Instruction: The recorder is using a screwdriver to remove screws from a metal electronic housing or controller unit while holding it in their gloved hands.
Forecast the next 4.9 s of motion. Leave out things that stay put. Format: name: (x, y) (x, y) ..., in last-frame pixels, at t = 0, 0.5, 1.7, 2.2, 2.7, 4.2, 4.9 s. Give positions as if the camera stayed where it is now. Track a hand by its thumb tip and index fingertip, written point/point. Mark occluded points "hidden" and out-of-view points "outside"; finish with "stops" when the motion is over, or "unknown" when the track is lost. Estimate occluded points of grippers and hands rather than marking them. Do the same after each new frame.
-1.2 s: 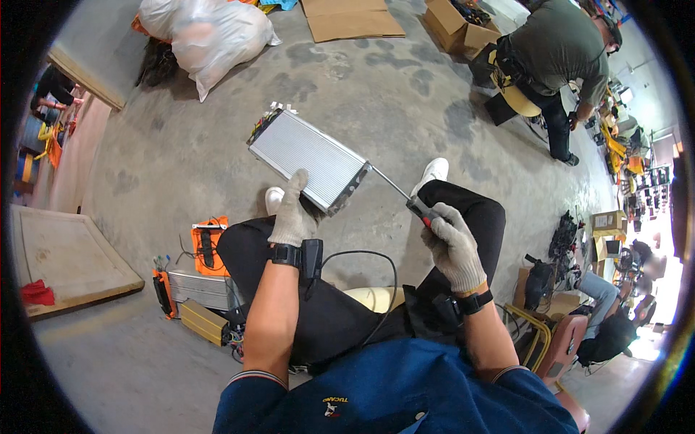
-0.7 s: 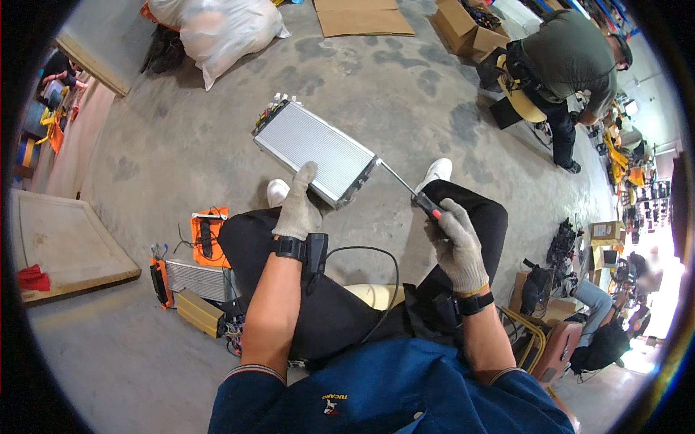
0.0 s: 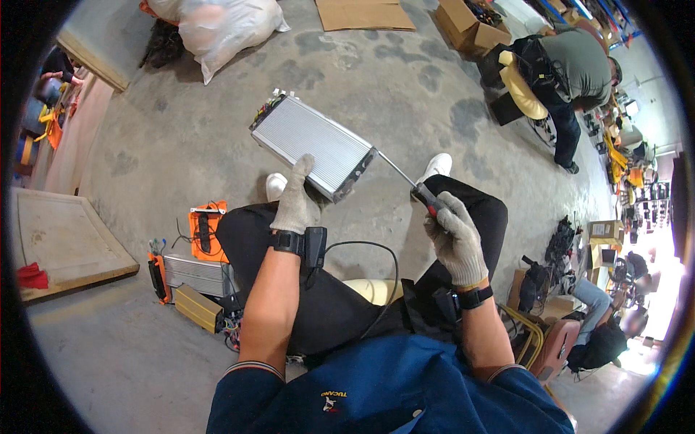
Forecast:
silver finned controller housing: (312, 145) (310, 146) (324, 145) (311, 143) (322, 148) (324, 170) (359, 152)
red and black screwdriver: (418, 189) (428, 195) (405, 146) (410, 163) (432, 178) (405, 203) (432, 166)
gray metal end plate: (355, 176) (353, 175) (366, 185) (366, 184) (393, 192) (384, 221) (403, 232)
left hand: (309, 154)/(320, 152) (306, 154)/(319, 153) (323, 159)/(326, 150) (309, 149)/(318, 144) (322, 154)/(328, 151) (308, 166)/(317, 162) (372, 190)/(342, 163)
right hand: (448, 206)/(439, 195) (460, 211)/(446, 201) (394, 154)/(394, 161) (399, 165)/(398, 170) (418, 173)/(417, 177) (393, 203)/(393, 210) (417, 160)/(406, 163)

